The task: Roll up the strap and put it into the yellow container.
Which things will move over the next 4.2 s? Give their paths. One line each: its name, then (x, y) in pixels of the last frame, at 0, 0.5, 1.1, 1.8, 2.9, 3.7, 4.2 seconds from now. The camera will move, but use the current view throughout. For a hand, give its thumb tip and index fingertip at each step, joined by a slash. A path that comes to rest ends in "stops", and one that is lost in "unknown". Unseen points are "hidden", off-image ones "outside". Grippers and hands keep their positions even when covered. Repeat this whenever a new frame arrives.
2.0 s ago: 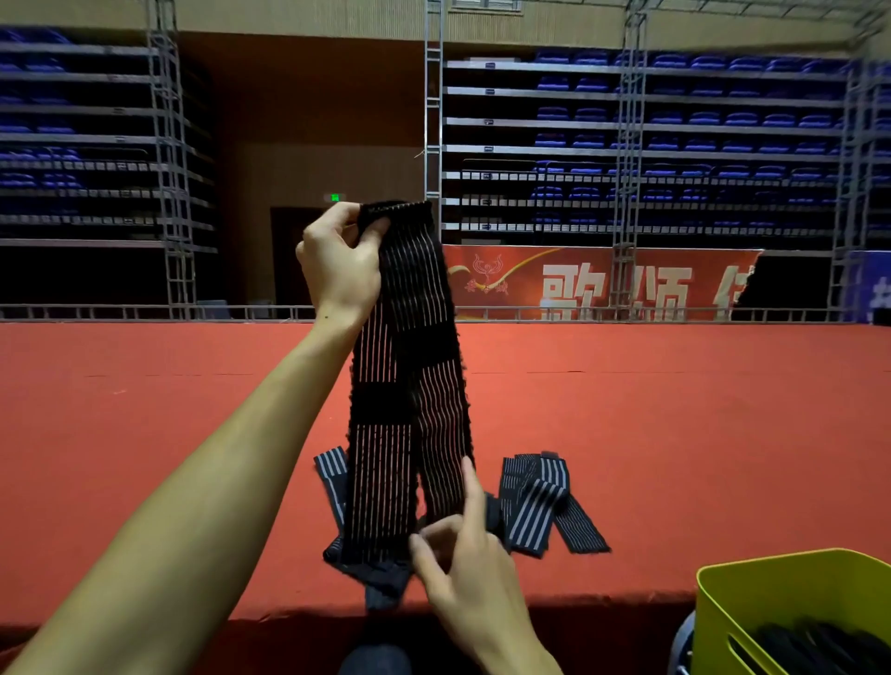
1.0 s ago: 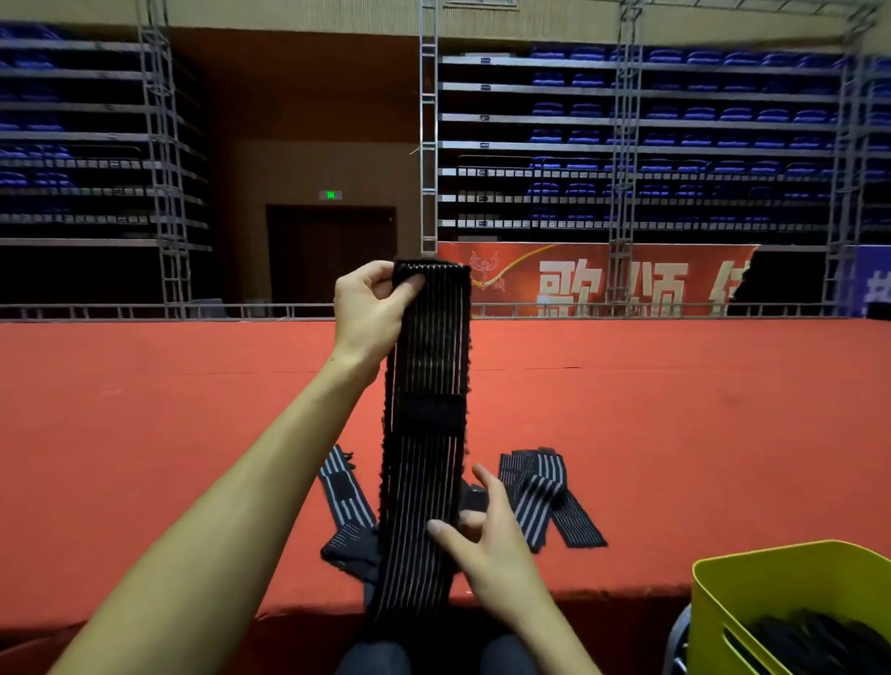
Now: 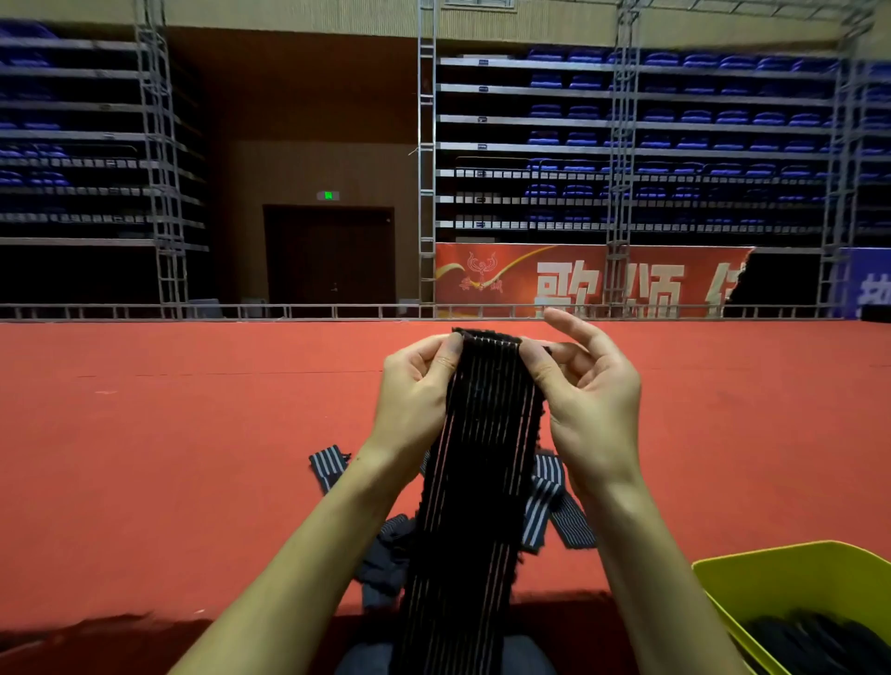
black pinstriped elastic strap: (476, 480) (481, 475) (495, 483) (488, 485) (476, 500) (482, 507) (484, 529)
left hand: (457, 338)/(484, 343) (451, 320)/(472, 332) (471, 335)/(493, 336) (491, 355)/(487, 356) (473, 372)/(475, 374) (459, 410)/(462, 414) (462, 459)/(468, 450)
right hand: (527, 346)/(548, 315) (517, 347)/(544, 305) (540, 339)/(566, 321) (535, 348)/(567, 330) (520, 397)/(520, 384) (512, 431)/(511, 417) (513, 457)/(521, 436)

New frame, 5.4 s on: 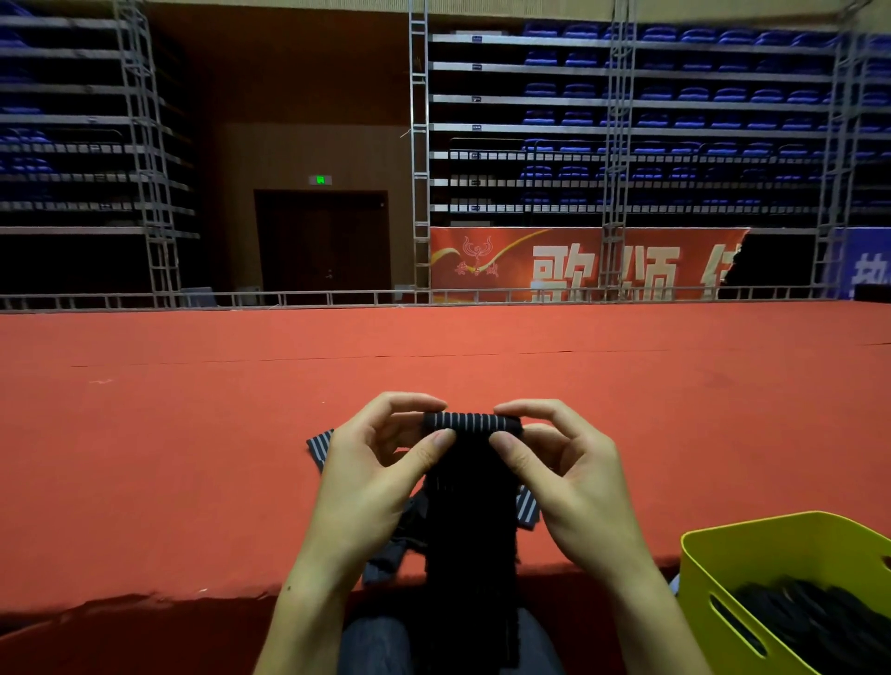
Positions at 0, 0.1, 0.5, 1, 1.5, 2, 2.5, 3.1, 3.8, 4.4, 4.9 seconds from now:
black pinstriped elastic strap: (472, 501) (476, 501) (460, 494) (471, 500) (457, 503) (471, 498) (461, 491) (472, 497) (475, 485) (464, 479) (472, 460)
left hand: (446, 438)/(440, 413) (448, 433)/(443, 417) (450, 428)/(449, 412) (449, 445)/(445, 417) (447, 446)/(445, 415) (453, 440)/(449, 418) (448, 453)/(449, 421) (449, 436)/(448, 413) (455, 473)/(448, 428) (446, 442)/(437, 405) (454, 460)/(448, 409)
right hand: (499, 438)/(500, 418) (504, 439)/(503, 417) (502, 453)/(503, 433) (499, 448)/(502, 423) (495, 459)/(502, 428) (501, 453)/(508, 422) (500, 444)/(498, 424) (498, 465)/(504, 427) (508, 450)/(502, 421) (502, 480)/(496, 434) (501, 453)/(501, 411)

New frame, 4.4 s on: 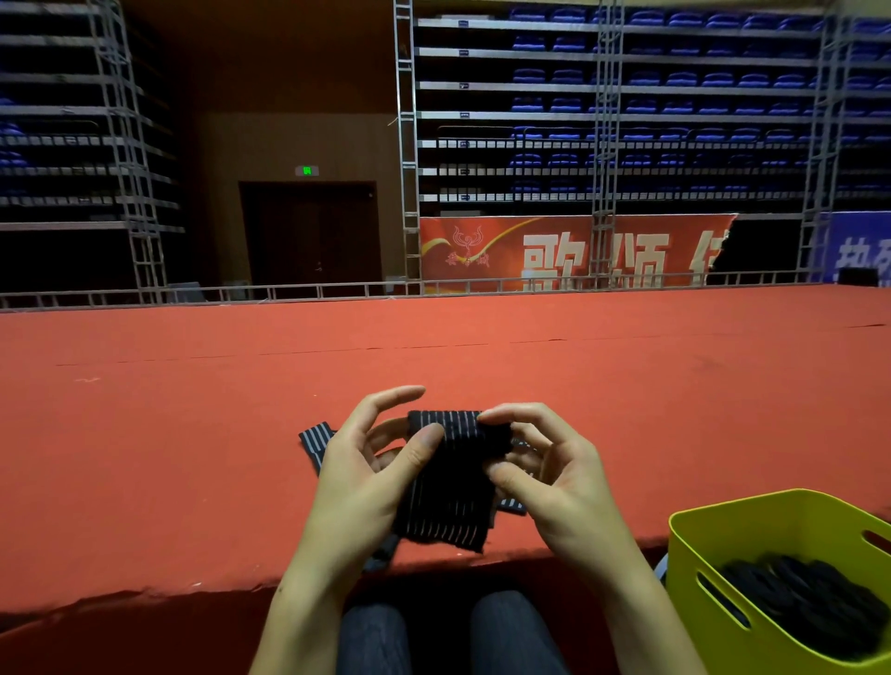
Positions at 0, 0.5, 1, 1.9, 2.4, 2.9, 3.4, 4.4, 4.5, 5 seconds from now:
black pinstriped elastic strap: (454, 466) (462, 447) (454, 445) (457, 432) (464, 439) (509, 447) (679, 455) (808, 604) (801, 607) (783, 622)
left hand: (435, 430)/(425, 393) (443, 448)/(436, 397) (430, 420)/(434, 395) (440, 442)/(439, 405) (450, 457)/(448, 422) (485, 441)/(491, 427) (656, 466)/(651, 430) (774, 557)/(762, 506) (766, 553)/(756, 505) (741, 557)/(722, 512)
right hand: (491, 466)/(485, 421) (489, 439)/(489, 398) (484, 456)/(481, 411) (481, 455)/(480, 411) (492, 448)/(495, 412) (522, 466)/(529, 423) (691, 475)/(700, 439) (809, 628)/(791, 584) (807, 637)/(788, 590) (803, 650)/(775, 590)

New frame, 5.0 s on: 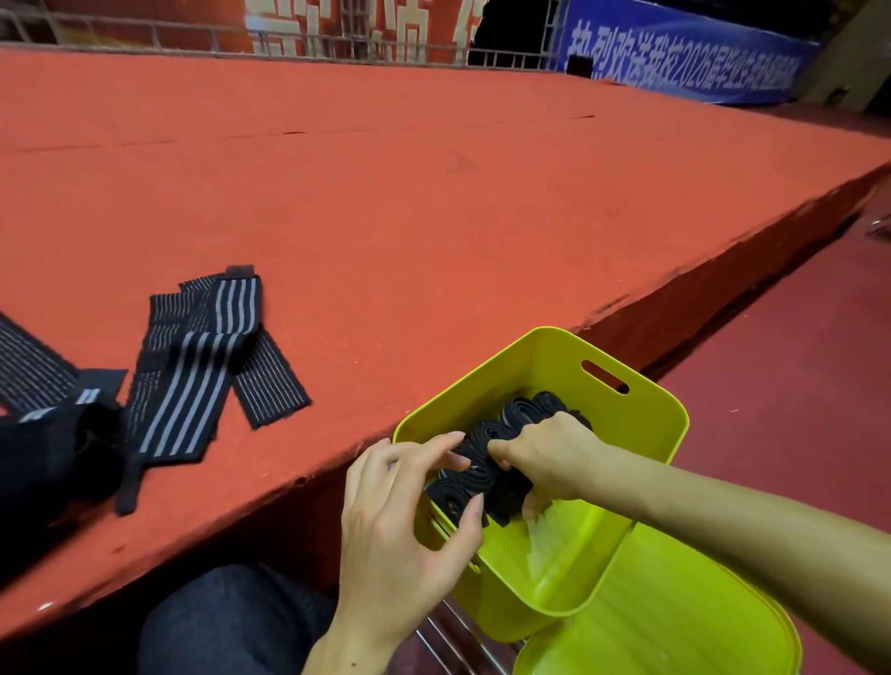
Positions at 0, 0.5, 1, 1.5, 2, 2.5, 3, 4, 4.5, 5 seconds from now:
black wrist wrap with double grey stripe: (49, 473) (49, 473) (49, 473) (49, 473) (26, 502) (49, 484) outside (38, 517) (34, 499) (62, 497)
black pinstriped elastic strap: (31, 365) (31, 365) (31, 365) (31, 365) (31, 365) (31, 365) (31, 365) (31, 365) (31, 365) outside
left hand: (476, 497)/(457, 437) (420, 506)/(388, 433) (279, 447)/(215, 357) outside outside outside outside (78, 417)/(68, 363) (23, 408)/(19, 364) outside
right hand: (526, 514)/(508, 451) (514, 506)/(525, 443) (376, 430)/(384, 355) outside outside/(7, 364) (19, 403)/outside outside (14, 494)/outside outside (5, 405)/outside

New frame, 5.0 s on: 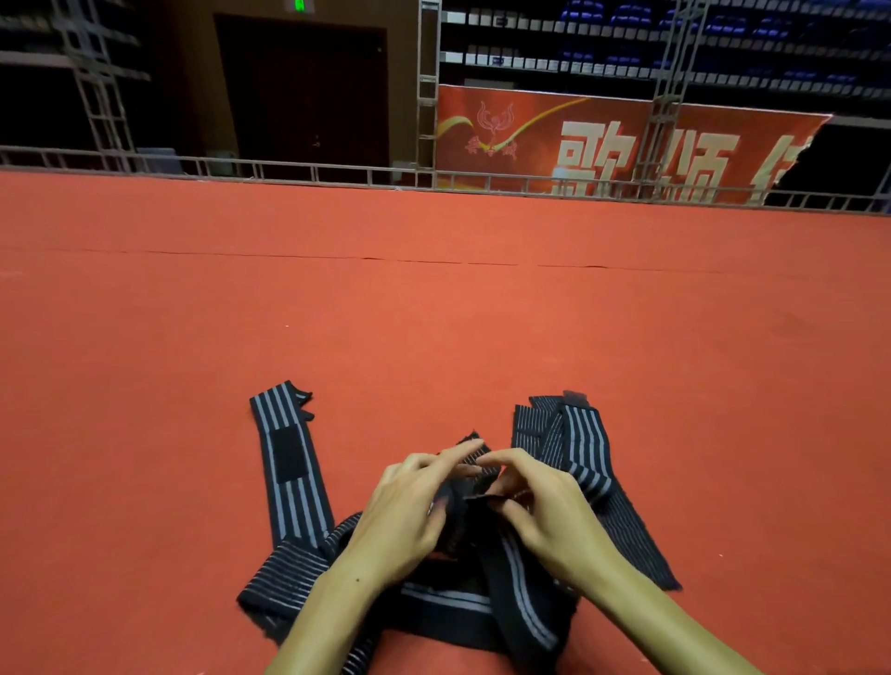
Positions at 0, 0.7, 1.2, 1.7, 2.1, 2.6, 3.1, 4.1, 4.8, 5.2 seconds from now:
black wrist wrap with double grey stripe: (501, 592) (515, 589) (524, 572) (510, 443) (437, 488) (463, 435) (392, 422) (220, 404) (145, 458) (219, 464)
black pinstriped elastic strap: (473, 454) (505, 476) (484, 476) stops
left hand: (439, 499)/(477, 436) (473, 451)/(471, 389) (474, 426)/(460, 377) (487, 512)/(468, 424) (460, 406)/(429, 317) (467, 391)/(415, 285) (401, 350)/(346, 236) (147, 480)/(30, 299) (138, 390)/(54, 280) (196, 435)/(101, 279)
right hand: (508, 505)/(479, 464) (573, 473)/(563, 403) (617, 409)/(658, 323) (581, 311)/(633, 238) (571, 375)/(609, 318) (486, 363)/(542, 274) (421, 394)/(470, 283) (235, 323)/(291, 236) (190, 406)/(234, 303) (255, 373)/(275, 271)

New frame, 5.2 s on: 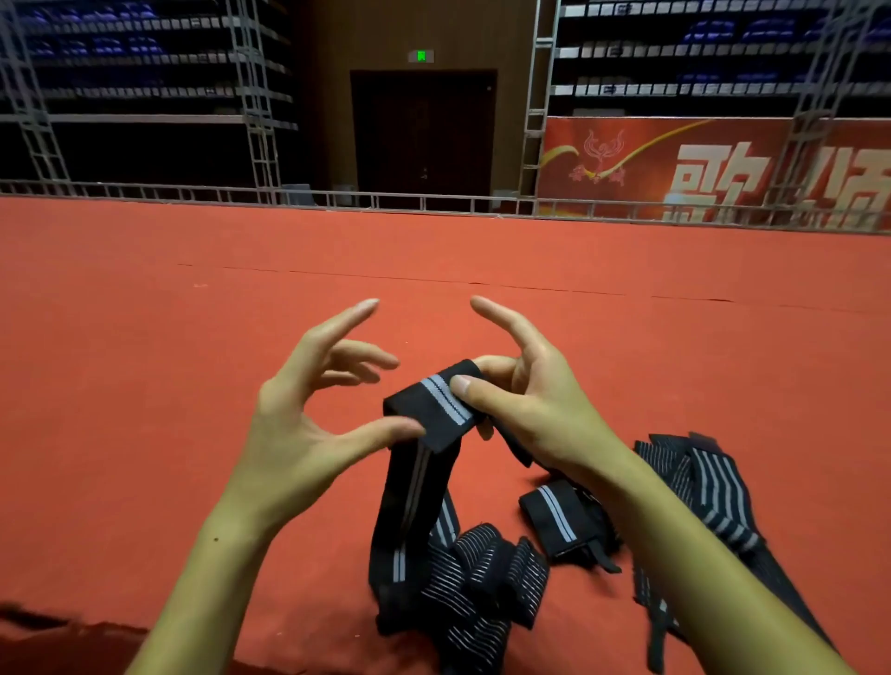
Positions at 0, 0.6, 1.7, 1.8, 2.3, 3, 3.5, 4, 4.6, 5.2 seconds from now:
black wrist wrap with double grey stripe: (425, 452) (478, 451) (482, 423) (489, 424) (525, 424) (528, 426) (497, 468) (487, 498) (485, 511) (482, 522)
black wrist wrap with double grey stripe: (561, 519) (561, 519) (583, 482) (586, 493) (581, 502) (561, 485) (528, 442) (518, 387) (515, 388) (508, 393)
left hand: (423, 425)/(371, 301) (493, 410)/(498, 345) (491, 386)/(461, 335) (499, 385)/(469, 335) (531, 391)/(511, 358) (547, 403)/(521, 348) (524, 345)/(513, 304) (531, 281)/(496, 226) (522, 277)/(488, 235) (520, 293)/(484, 241)
right hand: (455, 381)/(471, 299) (634, 498)/(608, 451) (620, 418)/(647, 370) (613, 415)/(642, 363) (583, 402)/(614, 360) (577, 391)/(590, 353) (576, 356)/(596, 305) (568, 322)/(587, 285) (589, 369)/(601, 333) (556, 369)/(590, 320)

